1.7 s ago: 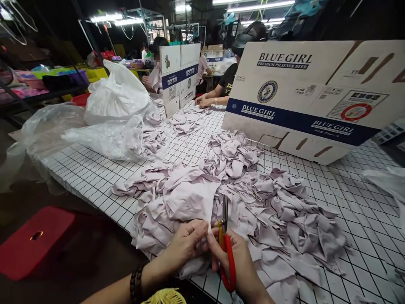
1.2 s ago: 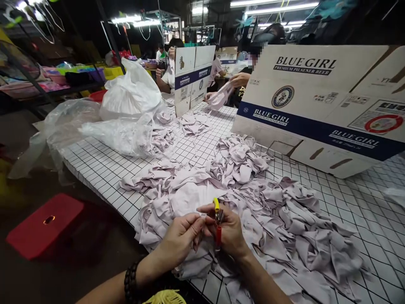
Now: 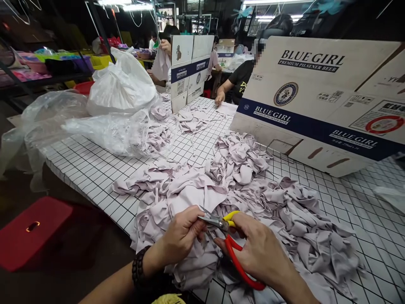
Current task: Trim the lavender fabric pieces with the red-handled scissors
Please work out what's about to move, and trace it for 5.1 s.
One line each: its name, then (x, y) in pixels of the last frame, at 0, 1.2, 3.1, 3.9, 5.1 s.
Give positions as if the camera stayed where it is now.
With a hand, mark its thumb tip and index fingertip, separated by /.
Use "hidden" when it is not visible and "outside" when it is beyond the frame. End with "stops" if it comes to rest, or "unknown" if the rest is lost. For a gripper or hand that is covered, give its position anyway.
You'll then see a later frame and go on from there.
red and yellow handled scissors: (229, 232) (241, 221) (261, 222) (281, 226) (290, 226)
lavender fabric piece: (197, 203) (198, 202) (192, 120) stops
lavender fabric piece: hidden hidden (233, 226) (224, 210) (246, 237)
left hand: (205, 220)/(206, 232) (208, 216)/(213, 228) (211, 135)/(197, 137) (196, 214)/(192, 208) (235, 253)/(222, 257)
right hand: (220, 236)/(231, 234) (218, 233)/(223, 216) (244, 218)/(246, 228) (265, 223)/(272, 221) (278, 226)/(280, 222)

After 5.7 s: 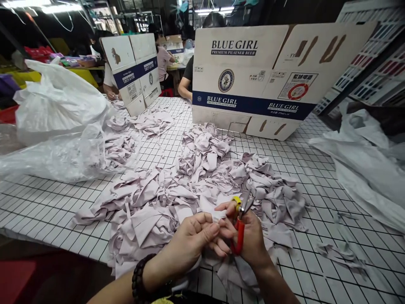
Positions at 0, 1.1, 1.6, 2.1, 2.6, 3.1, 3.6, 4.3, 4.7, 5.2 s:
red and yellow handled scissors: (240, 220) (238, 237) (238, 239) (238, 240) (241, 226) (302, 226) (330, 118) (274, 225) (252, 223) (228, 215)
lavender fabric piece: (216, 226) (216, 241) (214, 243) (214, 244) (227, 253) (237, 221) (248, 182) (219, 207) (214, 208) (208, 202)
left hand: (223, 222)/(224, 228) (216, 220)/(219, 230) (214, 221)/(218, 230) (216, 222)/(219, 232) (230, 239)/(235, 250) (215, 227)/(215, 209) (181, 171)/(185, 183) (193, 219)/(202, 228) (203, 228)/(206, 234) (205, 218)/(208, 226)
right hand: (219, 216)/(229, 216) (232, 241)/(243, 241) (230, 241)/(244, 246) (229, 241)/(247, 253) (234, 220)/(231, 236) (270, 221)/(275, 226) (283, 127)/(293, 132) (251, 228)/(258, 227) (235, 225)/(240, 214) (209, 214)/(219, 215)

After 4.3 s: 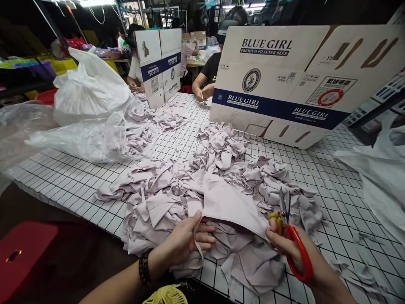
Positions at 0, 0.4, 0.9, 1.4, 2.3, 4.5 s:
red and yellow handled scissors: (288, 230) (263, 225) (240, 213) (246, 227) (243, 230) (250, 201)
lavender fabric piece: (229, 205) (224, 205) (219, 198) (223, 202) (223, 202) (174, 115)
left hand: (203, 212)/(211, 221) (215, 220)/(216, 227) (219, 211)/(220, 219) (223, 210)/(225, 221) (224, 213)/(225, 224) (203, 158)/(200, 162)
right hand: (263, 229)/(269, 230) (245, 223)/(251, 215) (221, 208)/(230, 211) (239, 234)/(251, 231) (230, 231)/(247, 237) (232, 199)/(234, 208)

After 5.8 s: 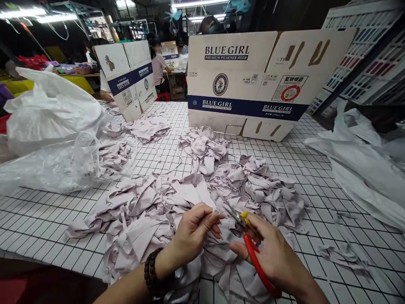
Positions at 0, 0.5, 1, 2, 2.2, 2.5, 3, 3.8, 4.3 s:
red and yellow handled scissors: (246, 233) (237, 234) (237, 237) (237, 226) (236, 216) (244, 222) (253, 234) (234, 231) (256, 208)
lavender fabric piece: (197, 198) (196, 196) (196, 196) (198, 198) (201, 200) (207, 206) (201, 202) (208, 239) (211, 231)
left hand: (215, 214)/(221, 222) (214, 218)/(217, 227) (214, 218)/(215, 232) (221, 228)/(226, 240) (222, 242)/(230, 245) (184, 188)/(183, 179) (162, 176)/(160, 179) (213, 286)/(215, 291) (185, 244)/(180, 252)
right hand: (233, 239)/(244, 235) (232, 238)/(241, 236) (228, 239)/(244, 244) (230, 217)/(228, 232) (220, 215)/(224, 218) (223, 223)/(232, 224) (230, 241)/(242, 239) (216, 230)/(223, 227) (236, 210)/(245, 209)

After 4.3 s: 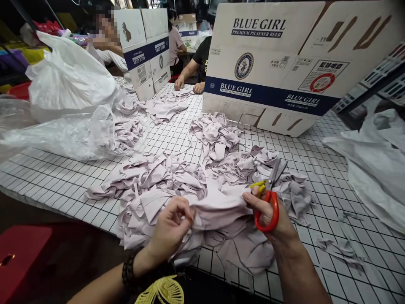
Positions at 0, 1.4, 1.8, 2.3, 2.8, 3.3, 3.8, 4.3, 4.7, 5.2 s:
red and yellow handled scissors: (267, 193) (271, 157) (241, 166) (244, 156) (355, 81) (239, 179) (217, 201) (225, 206) (232, 203) (211, 178)
lavender fabric piece: (220, 207) (202, 191) (188, 174) (190, 139) (225, 177) (205, 186) (201, 186) (202, 184) (206, 185) (189, 183)
left hand: (195, 214)/(190, 220) (174, 172)/(176, 175) (165, 145)/(183, 147) (158, 100)/(172, 90) (143, 111)/(154, 99) (202, 202)/(197, 206) (201, 209)/(200, 210) (211, 200)/(214, 209) (213, 204)/(215, 210) (211, 206)/(213, 207)
right hand: (246, 191)/(254, 193) (247, 167)/(255, 163) (218, 172)/(227, 172) (217, 169)/(213, 160) (287, 109)/(280, 114) (224, 186)/(232, 184) (205, 203)/(213, 202) (208, 209)/(213, 209) (215, 208)/(224, 206) (196, 183)/(208, 181)

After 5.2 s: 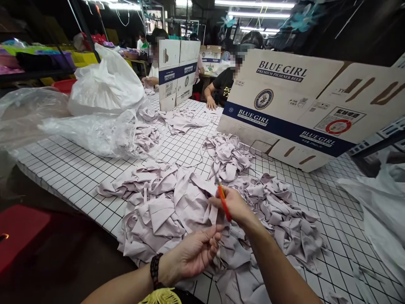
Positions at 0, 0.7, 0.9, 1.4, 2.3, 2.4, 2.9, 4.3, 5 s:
red and yellow handled scissors: (222, 198) (231, 217) (242, 217) (235, 233) (234, 234) stops
left hand: (217, 227)/(220, 229) (216, 216)/(220, 227) (219, 213)/(220, 221) (218, 217)/(217, 227) stops
right hand: (207, 200)/(219, 200) (214, 213)/(219, 220) (222, 217)/(231, 221) (228, 238)/(237, 239) (228, 236)/(238, 242) (228, 237)/(237, 243) (225, 238)/(233, 242) (234, 239)/(238, 240) (233, 239)/(236, 242)

